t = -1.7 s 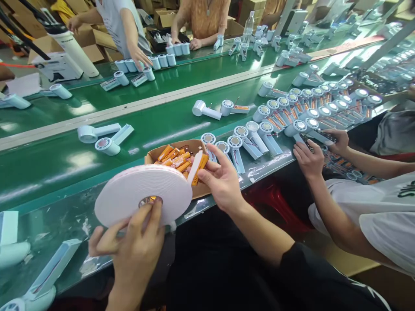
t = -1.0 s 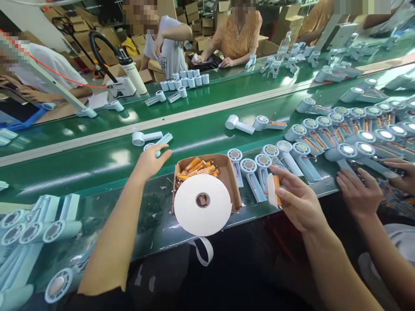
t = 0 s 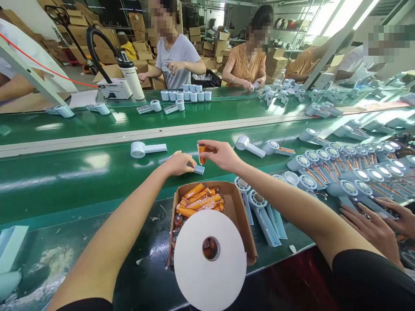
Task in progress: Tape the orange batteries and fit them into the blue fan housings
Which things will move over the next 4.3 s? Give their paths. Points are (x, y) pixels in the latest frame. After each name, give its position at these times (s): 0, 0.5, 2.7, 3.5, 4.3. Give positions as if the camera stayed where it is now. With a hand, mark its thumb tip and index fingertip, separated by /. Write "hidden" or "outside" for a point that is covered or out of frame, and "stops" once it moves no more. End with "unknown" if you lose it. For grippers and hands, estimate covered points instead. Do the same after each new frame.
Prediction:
white tape roll: (210, 257) (210, 257) hidden (160, 257) (224, 223)
orange battery: (202, 154) (198, 164) hidden (238, 162) (238, 162)
orange battery: hidden hidden (224, 226) (235, 260) (299, 203)
blue fan housing: (193, 168) (194, 167) (231, 160) stops
left hand: (192, 169)/(192, 172) (194, 154)/(197, 155) unknown
right hand: (198, 156)/(193, 144) (199, 168)/(193, 162) (212, 212)/(213, 184) (217, 262)/(211, 237) (285, 202)/(292, 190)

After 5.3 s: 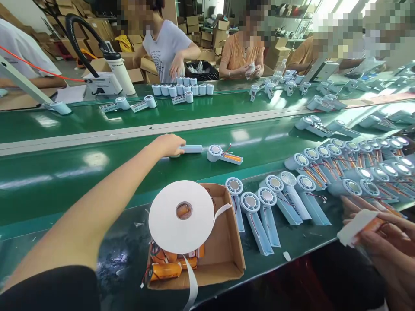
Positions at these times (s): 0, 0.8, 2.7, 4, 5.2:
white tape roll: (182, 216) (182, 216) hidden (149, 309) (167, 250)
orange battery: (363, 227) (194, 159) (231, 172) stops
orange battery: hidden hidden (200, 219) (205, 303) (262, 240)
blue fan housing: (184, 149) (189, 161) (221, 168) stops
blue fan housing: outside outside outside outside (93, 239)
left hand: (182, 145)/(178, 151) (193, 158)/(191, 153) unknown
right hand: (361, 228)/(373, 213) (194, 160)/(193, 157) (184, 241)/(190, 221) (203, 302)/(187, 252) (257, 242)/(279, 219)

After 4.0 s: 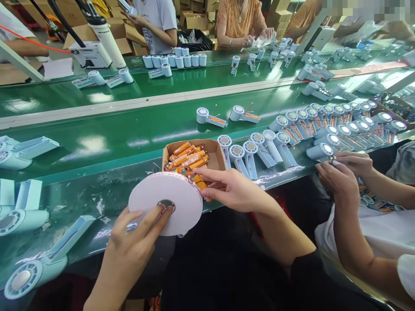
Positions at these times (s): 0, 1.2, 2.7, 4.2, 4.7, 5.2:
white tape roll: (165, 204) (174, 177) (174, 177) (38, 221) (143, 192) (155, 186)
orange battery: (200, 183) (245, 150) (177, 134) (198, 130) stops
orange battery: hidden hidden hidden hidden (187, 164) (190, 176)
blue fan housing: (45, 262) (116, 178) (171, 132) (190, 128) stops
left hand: (147, 225)/(174, 208) (110, 188)/(120, 180) (164, 127)/(167, 125) (118, 223)/(82, 202) (157, 208)/(154, 201) unknown
right hand: (200, 192)/(188, 171) (236, 161)/(247, 136) (177, 131)/(175, 132) (186, 210)/(184, 209) (196, 165)/(192, 166) (187, 183)/(184, 174)

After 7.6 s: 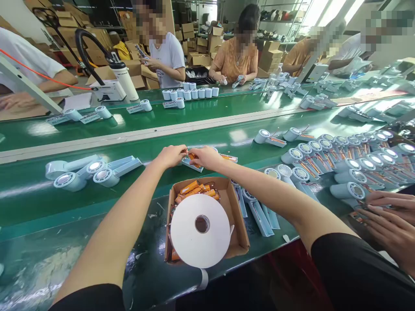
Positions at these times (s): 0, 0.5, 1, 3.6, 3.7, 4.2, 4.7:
white tape roll: (200, 230) (200, 230) (200, 230) (200, 230) (200, 230) (170, 236) (169, 233)
orange battery: (194, 159) hidden hidden (232, 153) stops
blue fan housing: (188, 161) (184, 163) (192, 156) (224, 151) stops
bunch of blue fan housings: outside outside outside (58, 261) (56, 252) stops
left hand: (186, 154)/(186, 156) (196, 154)/(192, 151) outside (74, 246)/(80, 222) (149, 263)/(155, 224) (156, 279)/(170, 239) unknown
right hand: (190, 163)/(189, 157) (185, 165)/(195, 165) (196, 158)/(198, 157) (289, 232)/(284, 235) (277, 233)/(272, 236) outside/(206, 283) (199, 207)/(199, 205)

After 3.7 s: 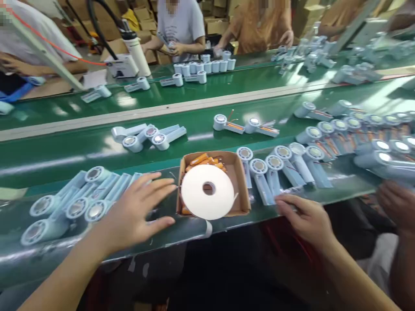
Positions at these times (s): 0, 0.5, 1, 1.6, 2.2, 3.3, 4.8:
white tape roll: (207, 191) (181, 190) (180, 190) (178, 189) (189, 199) (201, 194) (201, 194)
orange battery: hidden hidden (200, 170) (232, 176) (232, 188) (276, 141) (221, 135)
blue fan housing: (167, 137) (167, 137) (167, 137) (167, 137) (167, 137) (197, 131) (212, 139)
left hand: (165, 212)/(168, 186) (170, 221)/(181, 191) unknown
right hand: (278, 202)/(273, 204) (210, 247)/(210, 230) (207, 178)/(207, 176) (221, 192)/(212, 161) (224, 200)/(211, 177) (273, 152)/(268, 144) (221, 142)/(216, 137)

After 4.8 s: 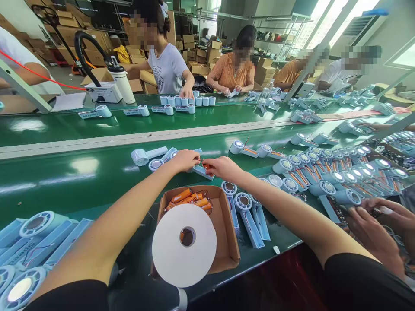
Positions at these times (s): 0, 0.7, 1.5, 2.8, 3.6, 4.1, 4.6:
white tape roll: (184, 244) (184, 244) (57, 248) (165, 262) (174, 257) (187, 219) hidden
orange battery: (206, 166) (212, 163) (233, 161) stops
orange battery: hidden hidden hidden (209, 231) (306, 164) (263, 133) (246, 143)
blue fan housing: (197, 168) (205, 163) (225, 160) stops
blue fan housing: (153, 178) (153, 178) (153, 178) (153, 178) (153, 178) (229, 146) (239, 149)
left hand: (202, 166)/(197, 164) (201, 159)/(201, 155) (109, 282)/(91, 256) (134, 298)/(179, 277) (187, 236)/(191, 225) (219, 150)/(221, 148) (233, 153)/(232, 151)
right hand: (207, 172)/(200, 167) (212, 164)/(208, 161) outside (204, 223)/(198, 211) (304, 157)/(310, 145) (260, 134)/(261, 123) (243, 144)/(241, 137)

